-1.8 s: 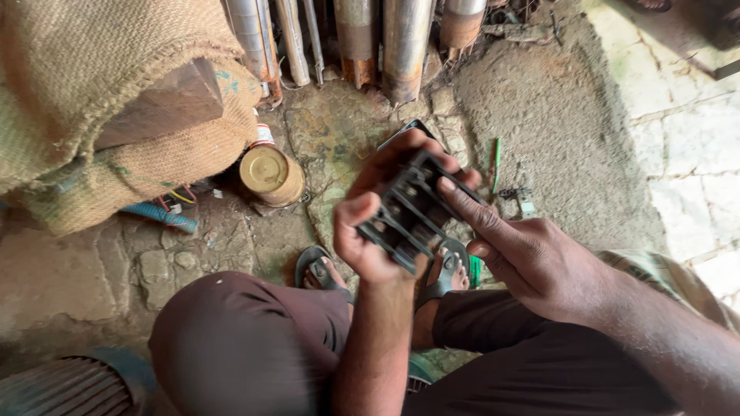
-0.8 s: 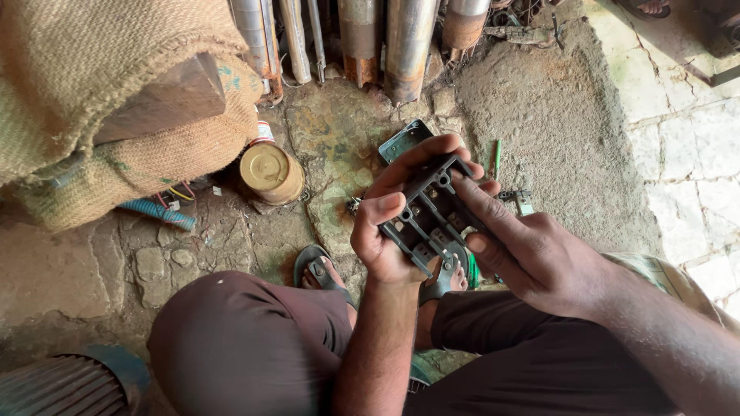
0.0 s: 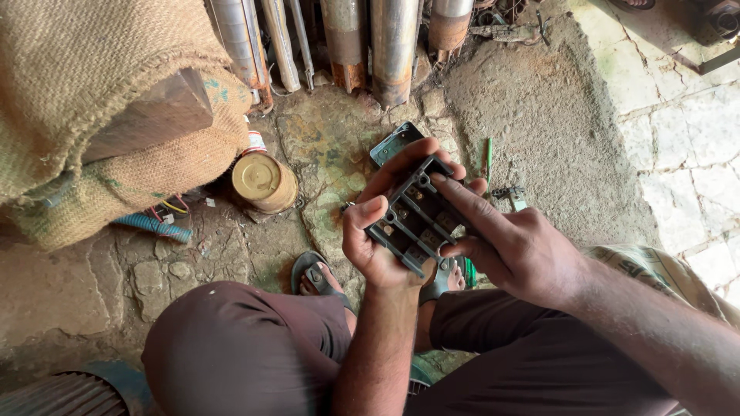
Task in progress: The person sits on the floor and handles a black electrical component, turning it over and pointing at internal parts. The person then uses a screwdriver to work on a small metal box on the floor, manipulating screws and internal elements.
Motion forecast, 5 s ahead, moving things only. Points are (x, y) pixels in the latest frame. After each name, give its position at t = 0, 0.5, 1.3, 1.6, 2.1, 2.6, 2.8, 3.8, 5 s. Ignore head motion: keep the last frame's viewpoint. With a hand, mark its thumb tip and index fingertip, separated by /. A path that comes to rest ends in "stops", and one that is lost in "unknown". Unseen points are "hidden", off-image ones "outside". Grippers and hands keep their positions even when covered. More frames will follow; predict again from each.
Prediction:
black plastic contactor block: (416, 215) (420, 218) (412, 207) (413, 211) (364, 218) (376, 223) (386, 223) stops
left hand: (373, 203)/(429, 151) (378, 208)/(435, 154) (365, 192)/(426, 144) (360, 190)/(427, 155) (320, 182)/(385, 137) (329, 199)/(387, 153) (334, 199)/(398, 157) (342, 202)/(396, 158) (346, 205)/(402, 168)
right hand: (456, 247)/(449, 178) (460, 247)/(447, 189) (444, 246)/(444, 169) (442, 255)/(442, 176) (423, 288)/(412, 179) (421, 286)/(414, 181) (421, 288)/(416, 186) (428, 289)/(421, 185) (427, 294)/(421, 186)

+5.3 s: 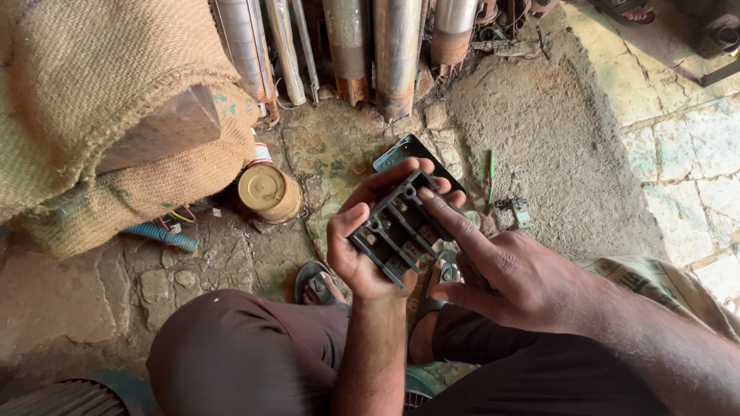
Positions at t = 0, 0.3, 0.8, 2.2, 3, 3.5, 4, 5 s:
black plastic contactor block: (400, 226) (377, 218) (400, 218) (419, 221) (419, 222) (431, 224) stops
left hand: (356, 209)/(408, 169) (325, 207)/(377, 162) (347, 213)/(398, 168) (371, 214)/(419, 169) (373, 218)/(419, 170) (382, 212)/(427, 169) (381, 212)/(424, 170) (379, 215)/(423, 177)
right hand: (442, 297)/(429, 193) (467, 276)/(447, 217) (436, 300)/(415, 235) (430, 320)/(408, 223) (435, 285)/(416, 226) stops

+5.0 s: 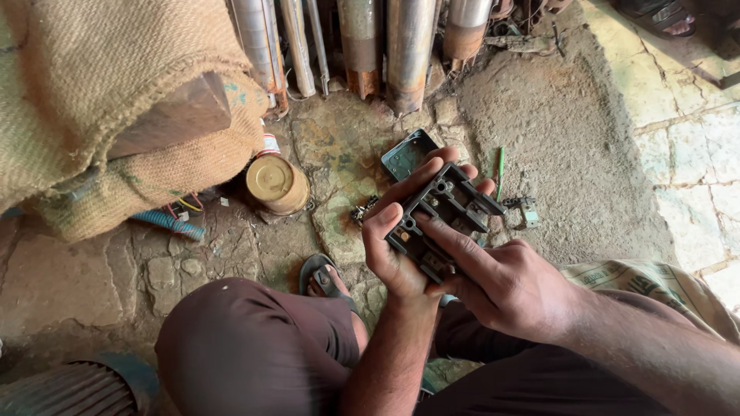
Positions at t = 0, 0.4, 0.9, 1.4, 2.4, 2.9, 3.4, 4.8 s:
right hand: (443, 285)/(431, 217) (440, 292)/(430, 219) (444, 292)/(426, 218) (446, 295)/(422, 212) (443, 294)/(423, 212) (444, 298)/(428, 215) (447, 299)/(425, 217) (452, 301)/(431, 222)

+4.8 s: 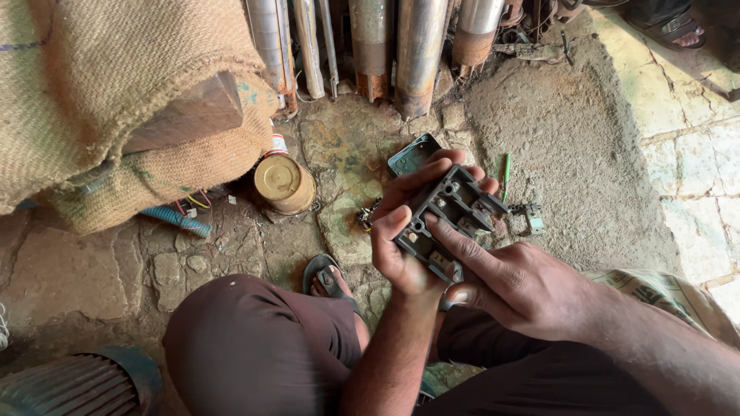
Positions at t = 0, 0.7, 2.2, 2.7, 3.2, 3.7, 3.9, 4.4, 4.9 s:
black plastic contactor block: (447, 221) (448, 218) (444, 218) (438, 216) (429, 206) (444, 230) (450, 231) (434, 218) (431, 222)
thin dark abrasive strip: hidden hidden hidden hidden hidden (557, 182) (528, 201) (454, 261) (448, 245)
left hand: (402, 211)/(448, 171) (397, 206)/(443, 168) (394, 208)/(434, 166) (386, 210)/(426, 167) (382, 195)/(422, 162) (390, 213)/(440, 176) (395, 218)/(444, 183) (382, 211)/(424, 169) (375, 217)/(417, 175)
right hand: (457, 298)/(438, 219) (456, 289)/(435, 217) (450, 278)/(432, 212) (448, 283)/(426, 213) (450, 281)/(428, 226) (589, 211)/(558, 172) (579, 238)/(551, 198) (486, 307)/(460, 275) (478, 292)/(458, 252)

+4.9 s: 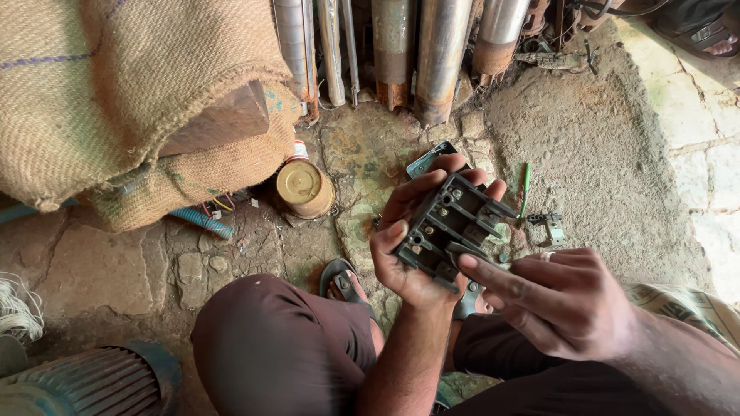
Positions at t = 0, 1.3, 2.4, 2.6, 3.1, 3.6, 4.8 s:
black plastic contactor block: (452, 230) (454, 232) (469, 237) (478, 238) (472, 233) (471, 234) (466, 234)
left hand: (397, 223)/(440, 183) (398, 227)/(439, 185) (419, 232)/(459, 193) (427, 234)/(469, 194) (417, 226)/(460, 191) (415, 224)/(459, 189) (409, 224)/(449, 183)
right hand: (497, 302)/(478, 261) (478, 311)/(484, 252) (482, 295)/(462, 250) (488, 308)/(462, 238) (472, 307)/(455, 235) (472, 301)/(450, 235) (462, 306)/(443, 236)

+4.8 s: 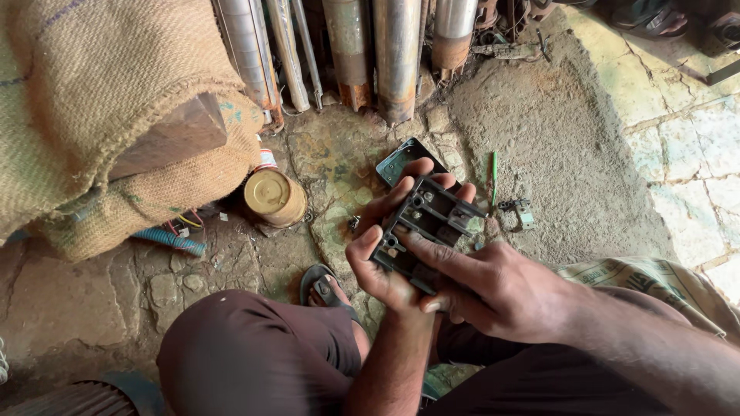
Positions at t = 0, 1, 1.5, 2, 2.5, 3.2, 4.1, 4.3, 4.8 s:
black plastic contactor block: (425, 232) (416, 232) (415, 231) (418, 232) (411, 230) (389, 228) (422, 233) stops
left hand: (370, 228)/(404, 184) (370, 229)/(406, 186) (371, 229)/(407, 189) (369, 231)/(403, 190) (359, 229)/(395, 187) (339, 229)/(373, 189) (367, 231)/(409, 190) (366, 232)/(405, 188) (364, 233)/(399, 187)
right hand: (431, 303)/(406, 236) (426, 318)/(399, 228) (432, 308)/(397, 232) (435, 308)/(398, 229) (434, 310)/(396, 228) (452, 305)/(419, 255) (446, 283)/(416, 240) (433, 302)/(406, 233) (428, 303)/(396, 234)

